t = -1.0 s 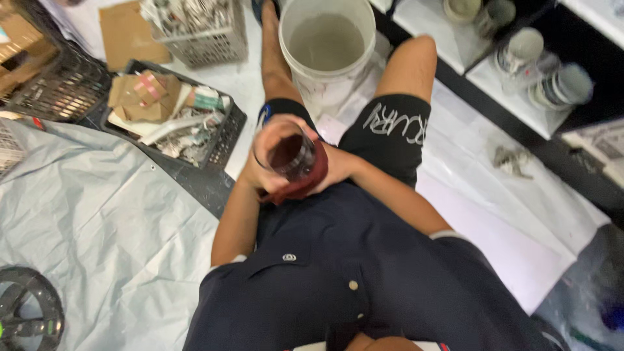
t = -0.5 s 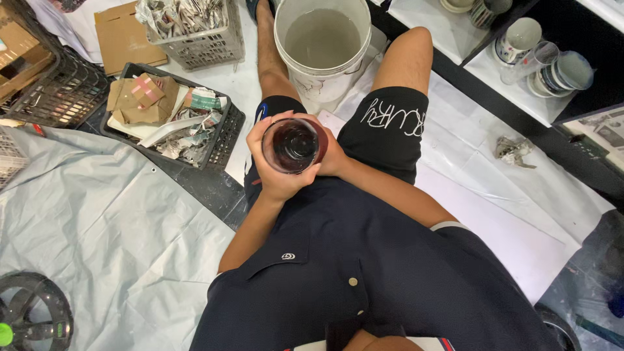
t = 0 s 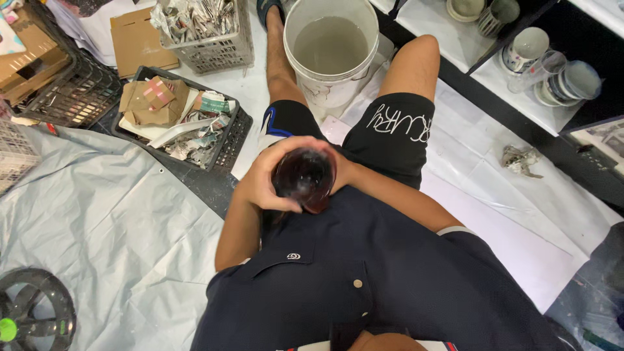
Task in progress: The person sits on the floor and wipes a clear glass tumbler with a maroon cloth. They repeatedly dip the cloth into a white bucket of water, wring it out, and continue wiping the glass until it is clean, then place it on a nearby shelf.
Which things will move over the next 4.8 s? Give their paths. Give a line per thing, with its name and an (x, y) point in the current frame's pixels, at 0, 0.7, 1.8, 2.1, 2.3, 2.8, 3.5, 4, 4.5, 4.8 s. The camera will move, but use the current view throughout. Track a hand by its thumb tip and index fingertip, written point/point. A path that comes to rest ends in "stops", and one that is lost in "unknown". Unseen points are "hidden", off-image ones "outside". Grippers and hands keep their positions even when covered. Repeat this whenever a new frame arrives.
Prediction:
clear glass tumbler: (303, 175) (287, 153) (320, 150) (326, 155) (324, 165) (329, 150) (309, 170) (316, 154) (314, 166) (313, 151)
maroon cloth: (318, 198) (320, 159) (334, 158) (315, 179) (312, 187) (316, 179) (326, 203) (340, 154) (328, 197) (329, 184)
left hand: (299, 209)/(307, 138) (318, 178)/(273, 124) (340, 197)/(308, 131) outside/(376, 332) outside/(371, 340) (354, 323)/(361, 318) (299, 205)/(325, 134) (337, 179)/(311, 123) (308, 198)/(329, 130) (318, 179)/(319, 119)
right hand: (315, 200)/(294, 162) (307, 186)/(300, 135) (319, 178)/(313, 132) (321, 182)/(319, 132) (321, 187)/(316, 137) (315, 177)/(307, 136) (317, 202)/(294, 162) (314, 171)/(312, 134) (320, 197)/(295, 159) (316, 189)/(299, 146)

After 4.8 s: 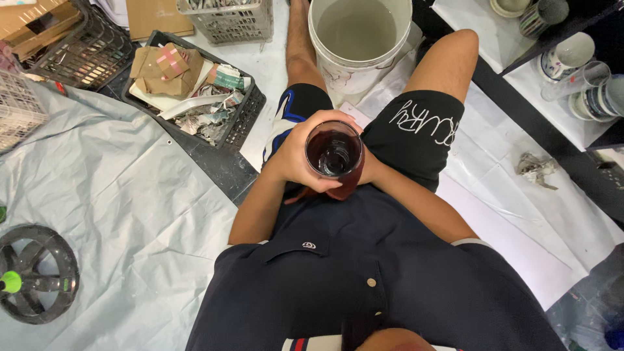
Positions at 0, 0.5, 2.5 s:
clear glass tumbler: (333, 150) (352, 37) outside
maroon cloth: (345, 183) (367, 110) hidden
left hand: (338, 184)/(348, 122) (370, 72)/outside outside
right hand: (331, 187)/(318, 140) (373, 73)/(361, 58) unknown

